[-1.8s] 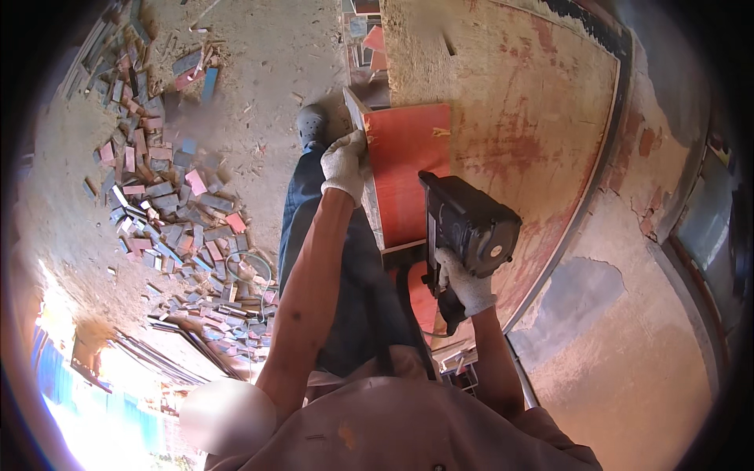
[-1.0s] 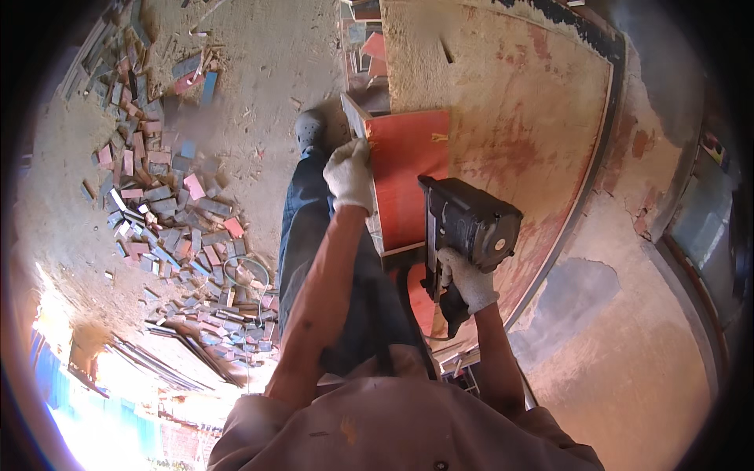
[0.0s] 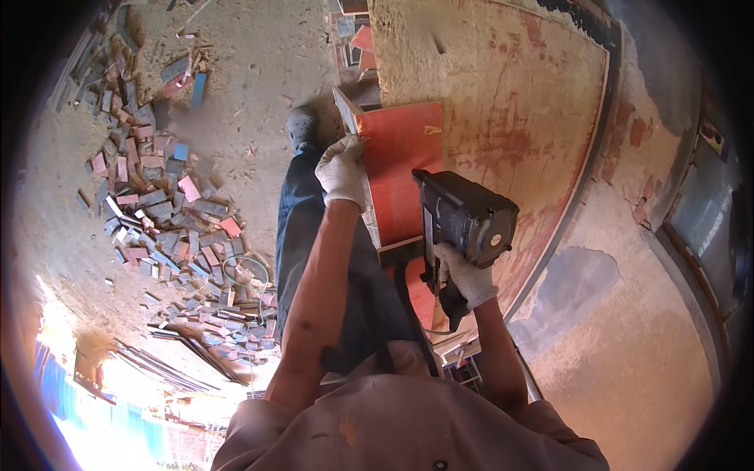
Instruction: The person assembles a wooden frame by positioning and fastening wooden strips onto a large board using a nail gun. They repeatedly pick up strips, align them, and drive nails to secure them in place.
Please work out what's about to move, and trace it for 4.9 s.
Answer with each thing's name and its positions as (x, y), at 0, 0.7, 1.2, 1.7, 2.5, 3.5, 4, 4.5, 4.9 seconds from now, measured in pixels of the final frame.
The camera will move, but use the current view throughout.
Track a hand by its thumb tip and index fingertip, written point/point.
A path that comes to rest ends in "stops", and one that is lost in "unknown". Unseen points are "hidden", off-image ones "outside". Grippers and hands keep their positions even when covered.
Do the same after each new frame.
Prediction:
flat black wooden strip: (404, 251) (404, 251) (404, 251) (404, 251) (404, 251) (453, 127) (459, 120) (472, 127) (457, 121)
left hand: (360, 138)/(358, 135) (351, 132)/(357, 137) (356, 140)/(354, 135) (375, 145)/(370, 145) (381, 175)/(363, 167) (355, 136)/(342, 122) (369, 132)/(351, 122) (350, 119)/(349, 116) (327, 114)/(328, 110)
right hand: (436, 246)/(439, 254) (437, 249)/(437, 260) (434, 246)/(439, 255) (431, 247)/(438, 250) (433, 242)/(437, 253) (452, 250)/(483, 236) (417, 140)/(422, 94) (437, 148)/(448, 101) (422, 145)/(425, 98)

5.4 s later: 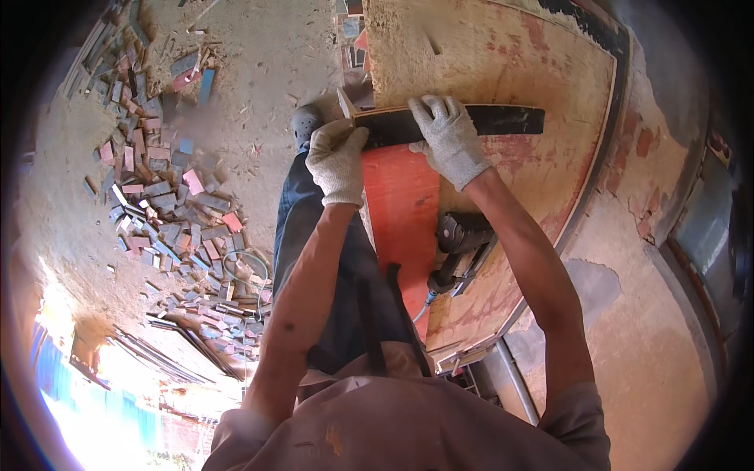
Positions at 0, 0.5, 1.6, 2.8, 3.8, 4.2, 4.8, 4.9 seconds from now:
black nail gun: (464, 245) (464, 245) (464, 245) (450, 220) (426, 203) (431, 202) (465, 206) (464, 203)
long red board frame: (403, 214) (403, 214) (403, 214) (403, 214) (403, 214) (403, 214) (386, 213) (384, 213)
left hand: (366, 135)/(345, 114) (370, 139)/(352, 121) (361, 137)/(348, 129) (364, 134)/(352, 128) (336, 154)/(332, 145) (317, 155)/(298, 137) (360, 154)/(359, 109) (359, 156)/(358, 110)
right hand: (413, 145)/(414, 100) (411, 145)/(415, 101) (406, 144)/(420, 92) (427, 239)/(427, 253) (401, 222)/(411, 207) (404, 233)/(409, 215) (432, 238)/(428, 223) (430, 234)/(426, 221)

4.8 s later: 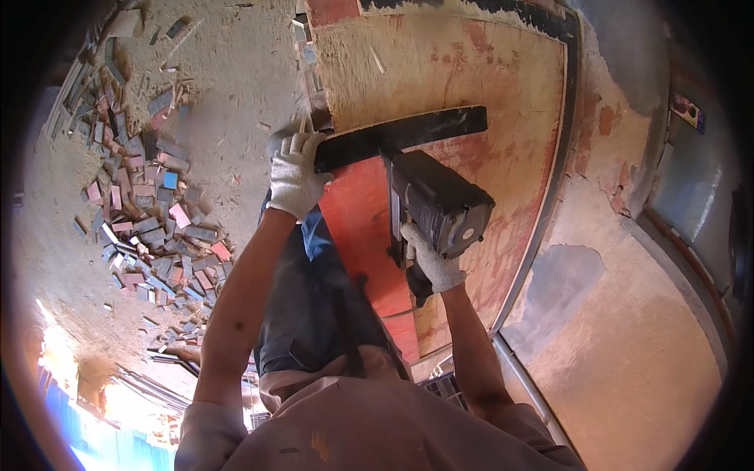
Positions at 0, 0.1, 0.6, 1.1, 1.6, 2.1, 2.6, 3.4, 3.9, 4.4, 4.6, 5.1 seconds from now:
black nail gun: (432, 210) (430, 206) (426, 211) (424, 205) (415, 215) (407, 209) (392, 218) (378, 353) (291, 379) (379, 362) (410, 348) hidden
long red board frame: (359, 226) (358, 227) (363, 227) (360, 228) (358, 232) (358, 232) (358, 232) (358, 232) (356, 261) (346, 263) (346, 265) (390, 306)
flat black wooden strip: (403, 132) (402, 133) (399, 132) (391, 133) (392, 133) (392, 133) (392, 133) (392, 133) (427, 198) (449, 273) (456, 285) (506, 397)
left hand: (328, 175)/(322, 134) (327, 176)/(321, 135) (326, 176)/(322, 136) (324, 177)/(313, 137) (271, 226)/(248, 203) (269, 238)/(244, 219) (263, 242)/(240, 224) (301, 234)/(289, 220) (354, 257)/(352, 256) (364, 284)/(364, 280) (368, 292)/(366, 287) (421, 349)/(418, 336)
right hand: (404, 243)/(399, 230) (401, 240)/(396, 228) (398, 238)/(400, 223) (390, 231)/(391, 218) (386, 239)/(388, 227) (377, 237)/(381, 222) (375, 244)/(377, 233) (373, 373)/(377, 367) (303, 388)/(300, 387) (385, 373)/(387, 375) (413, 358)/(419, 359) (401, 376)/(401, 374)

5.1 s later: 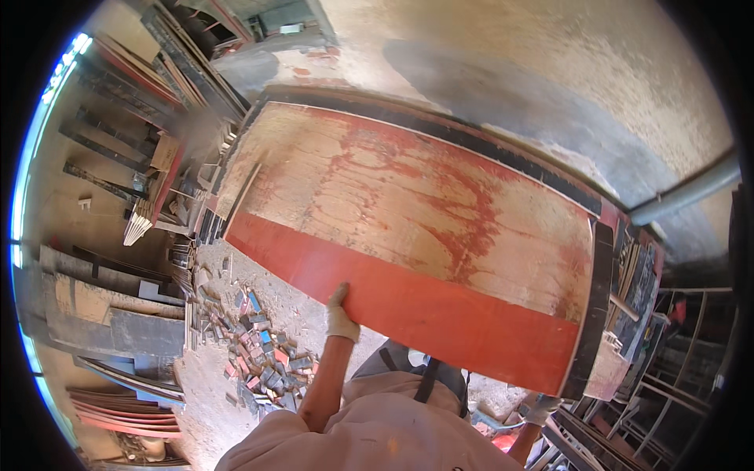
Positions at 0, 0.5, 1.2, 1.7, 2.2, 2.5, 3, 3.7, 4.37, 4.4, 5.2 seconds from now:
long red board frame: (395, 300) (397, 150) (450, 103) (430, 56) stops
flat black wooden strip: (239, 200) (200, 185) (224, 107) (211, 83) stops
L-shaped wooden leg piece: hidden hidden hidden hidden (227, 209) (227, 209) (227, 209) (227, 209) (229, 218) (228, 218) (198, 250)
L-shaped wooden leg piece: hidden hidden hidden hidden hidden hidden (215, 211) (215, 211) (216, 212) (214, 211) (197, 178)
left hand: (345, 284)/(348, 279) (402, 139)/(396, 147) (415, 59)/(418, 68) (415, 236)/(405, 228) (327, 380)/(327, 381) (270, 351)/(274, 355) (228, 313)/(231, 315) (214, 235)/(212, 234) (220, 221)/(220, 222) (217, 220)/(218, 222) (201, 187)/(210, 186)
right hand: (549, 388)/(557, 388) (596, 281)/(595, 281) (607, 229)/(593, 235) (634, 226)/(627, 219) (503, 239)/(506, 245) (375, 259)/(371, 269) (247, 226)/(249, 231) (228, 207)/(230, 212) (228, 219)/(232, 224) (226, 221)/(230, 225) (193, 263)/(197, 270)

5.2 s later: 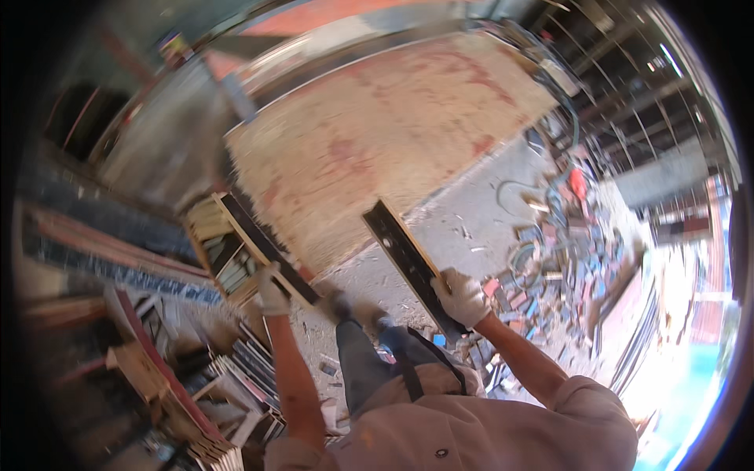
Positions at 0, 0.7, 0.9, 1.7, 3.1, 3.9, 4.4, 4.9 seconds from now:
long red board frame: (318, 16) (318, 16) (318, 16) (318, 16) (537, 6) stops
flat black wooden strip: (245, 45) (245, 45) (245, 45) (245, 45) (584, 40) stops
L-shaped wooden leg piece: (415, 268) (559, 179) (554, 167) (583, 76) (559, 78) stops
L-shaped wooden leg piece: (266, 250) (336, 167) stops
left hand: (275, 266)/(279, 256) (560, 152)/(545, 157) (545, 114)/(541, 127) (559, 7)/outside (565, 80)/(558, 69) stops
right hand: (436, 281)/(444, 281) (576, 214)/(578, 209) (598, 204)/(601, 190) (583, 82)/(583, 68) (562, 85)/(555, 70) stops

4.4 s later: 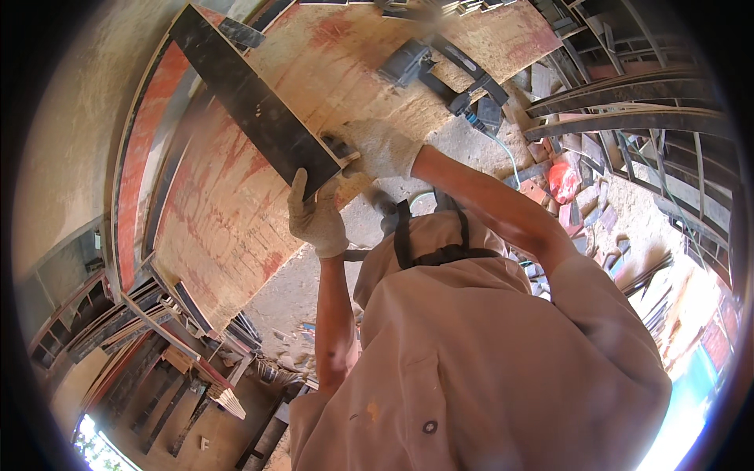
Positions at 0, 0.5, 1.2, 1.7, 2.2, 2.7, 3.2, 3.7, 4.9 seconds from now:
black nail gun: (436, 73) (436, 73) (429, 67) (438, 72) (459, 171) (404, 197) (391, 186) (416, 178) (355, 50)
long red board frame: (138, 141) (136, 142) (134, 151) (132, 164) (134, 168) (136, 149) (141, 150) (142, 151) hidden
flat black wooden strip: (158, 330) (156, 322) (156, 301) (146, 301) hidden hidden hidden hidden hidden
left hand: (332, 184)/(303, 171) (332, 182)/(303, 172) (334, 187)/(308, 178) (343, 188)/(319, 179) (350, 170)/(325, 161) (358, 167)/(333, 155) (358, 165)/(334, 154) (357, 165)/(334, 153) (342, 182)/(320, 168)
right hand: (344, 171)/(325, 138) (345, 173)/(327, 139) (427, 89)/(447, 58) (434, 88)/(442, 91) (438, 226)/(447, 223) (410, 281)/(396, 257) (384, 270)/(388, 250) (397, 245)/(409, 246) (383, 84)/(419, 85)

